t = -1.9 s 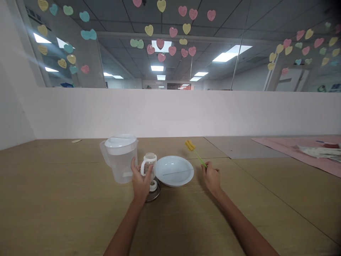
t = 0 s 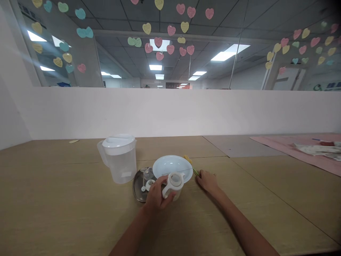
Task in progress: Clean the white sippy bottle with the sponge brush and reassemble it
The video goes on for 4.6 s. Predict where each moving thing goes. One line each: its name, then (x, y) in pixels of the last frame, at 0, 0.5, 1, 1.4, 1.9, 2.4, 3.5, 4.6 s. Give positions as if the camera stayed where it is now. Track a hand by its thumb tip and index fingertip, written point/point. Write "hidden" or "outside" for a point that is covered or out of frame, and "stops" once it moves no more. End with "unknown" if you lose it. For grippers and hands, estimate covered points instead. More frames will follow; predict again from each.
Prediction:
clear sippy bottle with white handles: (174, 186) (181, 193) (185, 196) (182, 196) stops
yellow sponge brush with green handle: (193, 169) (193, 168) (192, 169) (192, 169) (194, 171) (192, 176) stops
thin wire straw brush: (177, 171) (177, 171) (177, 171) (177, 171) (177, 171) (178, 171) (178, 168) (170, 161)
clear straw with white weighted ball: (144, 181) (144, 181) (144, 181) (144, 181) hidden hidden (152, 173) (160, 176)
left hand: (172, 192)/(169, 179) (179, 201)/(178, 183) (184, 204)/(183, 187) (178, 197)/(179, 183) (144, 175)/(146, 172) (143, 179)/(144, 178) (151, 171)/(155, 167) (163, 175)/(164, 174)
right hand: (199, 176)/(201, 179) (199, 177)/(200, 179) (198, 177)/(200, 180) (198, 177)/(200, 180) (197, 173)/(199, 181) (196, 167)/(195, 174) (194, 168)/(194, 175) (181, 153)/(180, 157)

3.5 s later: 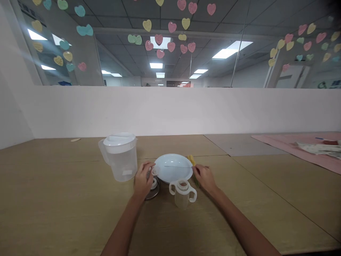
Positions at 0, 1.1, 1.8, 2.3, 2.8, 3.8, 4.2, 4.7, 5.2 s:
thin wire straw brush: (178, 166) (172, 159) (167, 146) (162, 154) (161, 159) (160, 164) hidden hidden hidden
clear straw with white weighted ball: (152, 171) (161, 175) stops
left hand: (151, 169)/(155, 165) (163, 174)/(165, 172) stops
right hand: (194, 167)/(195, 174) (181, 152)/(181, 156) (176, 139)/(177, 144) (169, 147)/(170, 153) (165, 152)/(166, 157) (163, 163)/(167, 169) (161, 168)/(166, 173) (157, 158)/(158, 167) (160, 164)/(157, 161)

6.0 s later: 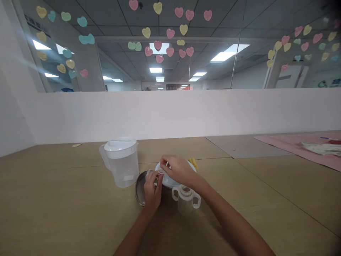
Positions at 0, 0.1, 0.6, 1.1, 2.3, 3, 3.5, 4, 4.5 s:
thin wire straw brush: hidden hidden (171, 164) (173, 161) (182, 157) (175, 176) (175, 176) (175, 176) hidden
clear straw with white weighted ball: (159, 174) (159, 175) (165, 180) (171, 171) (163, 165) (166, 167) (181, 170) (176, 171) (173, 175)
white screw collar with spout: hidden hidden hidden (151, 189) (151, 189) (151, 189) (152, 186) (153, 183) (153, 181)
left hand: (162, 175)/(163, 175) (163, 175)/(163, 173) (167, 179)/(169, 179) (173, 170)/(174, 167) (166, 168)/(168, 168) (171, 172)/(172, 171) (152, 180)/(157, 180) (154, 184)/(156, 182) (148, 176)/(148, 175)
right hand: (164, 165)/(164, 168) (166, 161)/(165, 164) (173, 155)/(172, 157) (174, 153)/(173, 154) (191, 142)/(190, 143) (169, 166)/(168, 167) (184, 170)/(182, 171) (176, 169)/(173, 170) (172, 172)/(171, 172)

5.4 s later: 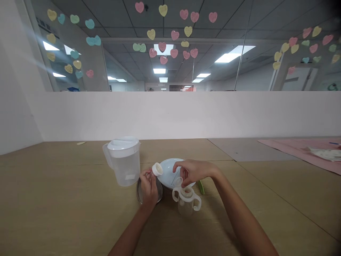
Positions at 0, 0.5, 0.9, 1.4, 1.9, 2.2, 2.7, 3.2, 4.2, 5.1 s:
clear straw with white weighted ball: (180, 186) (185, 200) (185, 200) (185, 200) (185, 200) (185, 200) (185, 200) (185, 200) (185, 200) hidden
white screw collar with spout: (157, 169) (162, 175) (164, 177) (164, 175) (164, 174) (165, 174) (164, 174) (162, 177) (180, 170) (187, 189)
left hand: (153, 174)/(151, 172) (156, 175)/(154, 173) (157, 174)/(161, 173) (162, 174)/(163, 172) (161, 175)/(164, 172) (163, 176)/(161, 167) (167, 178)/(162, 168) (167, 182)/(164, 172) (177, 190)/(172, 172) (191, 203)/(185, 185)
right hand: (184, 188)/(174, 174) (164, 174)/(163, 170) (166, 174)/(167, 173) (165, 170)/(167, 169) (163, 169)/(170, 174) (164, 167)/(174, 172) (163, 164)/(171, 171) (161, 174)/(167, 179) (182, 164)/(182, 165) (193, 181)/(186, 187)

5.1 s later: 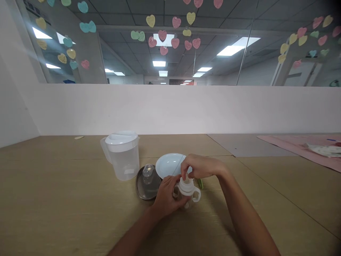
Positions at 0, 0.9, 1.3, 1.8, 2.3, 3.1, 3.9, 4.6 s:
white screw collar with spout: (186, 184) (186, 185) (184, 185) (182, 185) (183, 188) stops
left hand: (189, 198)/(184, 180) (187, 196)/(181, 180) (186, 197)/(178, 180) (184, 197)/(178, 180) (185, 197)/(178, 182) (185, 196)/(176, 185) (177, 191)/(174, 183) (151, 175)/(153, 167)
right hand: (193, 176)/(185, 182) (193, 173)/(178, 181) (186, 179)/(177, 174) (181, 190)/(173, 171) (177, 182)/(177, 175) (174, 187)/(175, 177) stops

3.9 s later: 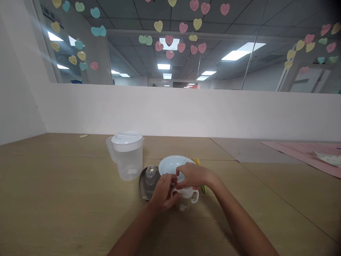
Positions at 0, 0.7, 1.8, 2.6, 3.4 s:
clear dome bottle cap: (152, 174) (153, 172) (166, 169) (188, 176) (184, 181)
left hand: (181, 193)/(178, 185) (154, 175)/(156, 168) (166, 178)/(164, 175) (183, 194)/(181, 181) (185, 192)/(181, 179)
right hand: (177, 189)/(178, 178) (178, 190)/(178, 177) (166, 177)/(165, 166) (191, 185)/(184, 172) (187, 193)/(182, 178)

